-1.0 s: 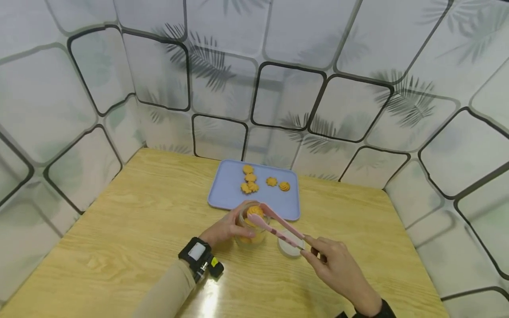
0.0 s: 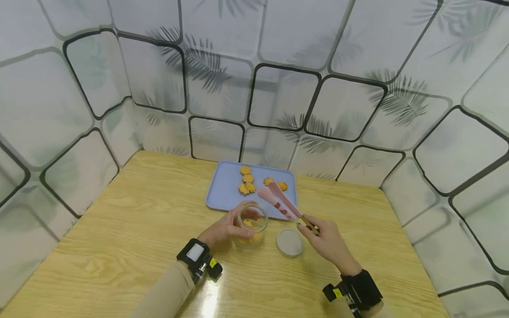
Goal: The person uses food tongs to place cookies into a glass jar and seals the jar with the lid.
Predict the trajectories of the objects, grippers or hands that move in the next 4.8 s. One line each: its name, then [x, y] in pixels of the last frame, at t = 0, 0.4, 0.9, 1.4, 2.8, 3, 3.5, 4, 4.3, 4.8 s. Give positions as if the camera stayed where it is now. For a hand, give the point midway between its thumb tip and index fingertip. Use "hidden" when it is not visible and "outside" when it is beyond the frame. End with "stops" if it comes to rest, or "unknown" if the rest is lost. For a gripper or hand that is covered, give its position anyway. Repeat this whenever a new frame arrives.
pink food tongs: [286, 208] [272, 202] [268, 197] [271, 201] [281, 227] [281, 226] [282, 227] [281, 225] [286, 205] [266, 202]
golden cookie: [251, 187] [251, 187] [251, 187] [253, 190] [250, 209] [249, 211] [251, 212] hidden hidden hidden
right hand: [296, 221] [284, 210] [280, 206] [284, 209] [300, 235] [300, 235] [300, 237] [300, 234] [297, 218] [276, 212]

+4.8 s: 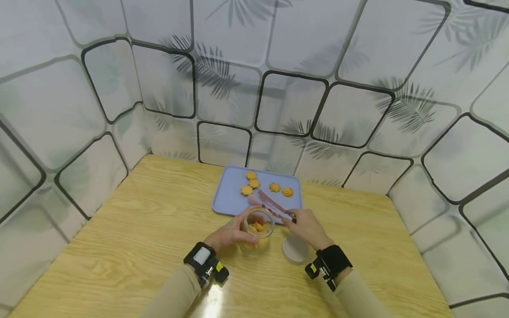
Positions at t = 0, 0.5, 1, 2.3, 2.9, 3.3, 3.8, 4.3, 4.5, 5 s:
pink food tongs: [273, 207] [262, 199] [261, 197] [260, 199] [278, 208] [290, 211] [295, 231] [296, 234] stops
golden cookie: [247, 190] [247, 190] [243, 187] [242, 189] [253, 194] [264, 192] [264, 209] [264, 213] [264, 213] hidden
right hand: [282, 217] [275, 210] [272, 204] [273, 206] [293, 216] [306, 223] [314, 241] [314, 245] stops

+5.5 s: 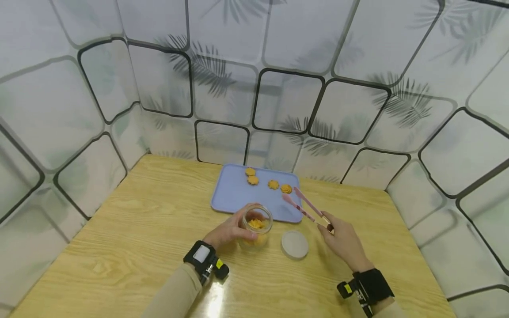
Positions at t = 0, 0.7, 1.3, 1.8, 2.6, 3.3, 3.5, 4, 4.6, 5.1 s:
pink food tongs: [307, 209] [299, 196] [299, 200] [301, 207] [289, 228] [285, 232] [286, 233] [285, 234] [280, 235] [299, 200]
golden cookie: [286, 188] [286, 188] [288, 188] [286, 191] [260, 209] [256, 214] [256, 216] [255, 216] hidden hidden
right hand: [318, 218] [311, 203] [312, 207] [314, 218] [305, 240] [301, 244] [302, 244] [301, 245] [299, 244] [311, 210]

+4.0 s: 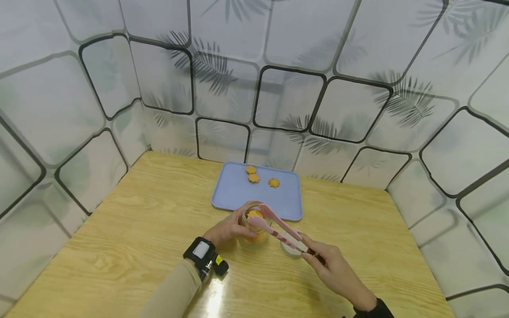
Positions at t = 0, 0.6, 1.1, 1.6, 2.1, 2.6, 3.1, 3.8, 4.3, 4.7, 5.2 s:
pink food tongs: [285, 232] [280, 232] [299, 198] [286, 191] [285, 188] [288, 196] [287, 201] [286, 223] [284, 225] [282, 225] [283, 212]
golden cookie: [274, 183] [274, 183] [274, 183] [274, 183] [275, 179] [273, 185] [270, 184] [257, 208] [253, 210] stops
right hand: [301, 243] [299, 242] [311, 208] [298, 198] [297, 195] [300, 203] [302, 212] [305, 235] [302, 234] [299, 234] [298, 221]

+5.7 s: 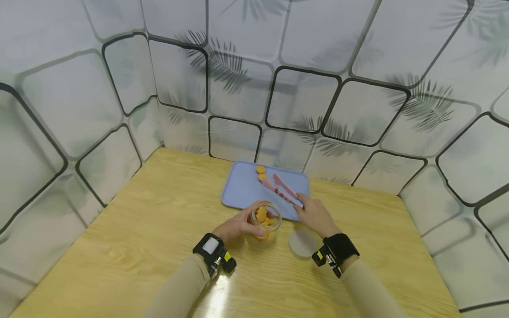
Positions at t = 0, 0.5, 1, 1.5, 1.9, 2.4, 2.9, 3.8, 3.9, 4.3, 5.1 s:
pink food tongs: [283, 191] [277, 186] [276, 187] [285, 193] [289, 204] [297, 218] [301, 234] [295, 201] [292, 198] [279, 185] [271, 178]
golden cookie: [262, 178] [265, 177] [267, 177] [272, 181] [275, 187] [274, 195] [274, 212] hidden hidden hidden hidden
right hand: [294, 199] [288, 194] [287, 199] [299, 210] [303, 218] [315, 234] [319, 248] [309, 217] [303, 211] [291, 196] [280, 188]

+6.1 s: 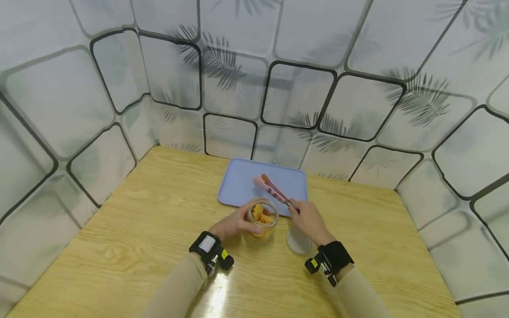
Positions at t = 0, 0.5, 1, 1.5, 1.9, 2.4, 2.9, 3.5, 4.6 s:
pink food tongs: [274, 191] [289, 202] [293, 221] [290, 229] [288, 229] [294, 224] [288, 230] [290, 207] [340, 216]
golden cookie: [262, 178] [273, 182] [267, 200] [260, 208] stops
right hand: [289, 207] [305, 218] [311, 234] [308, 242] [305, 244] [311, 240] [306, 242] [306, 226] [351, 231]

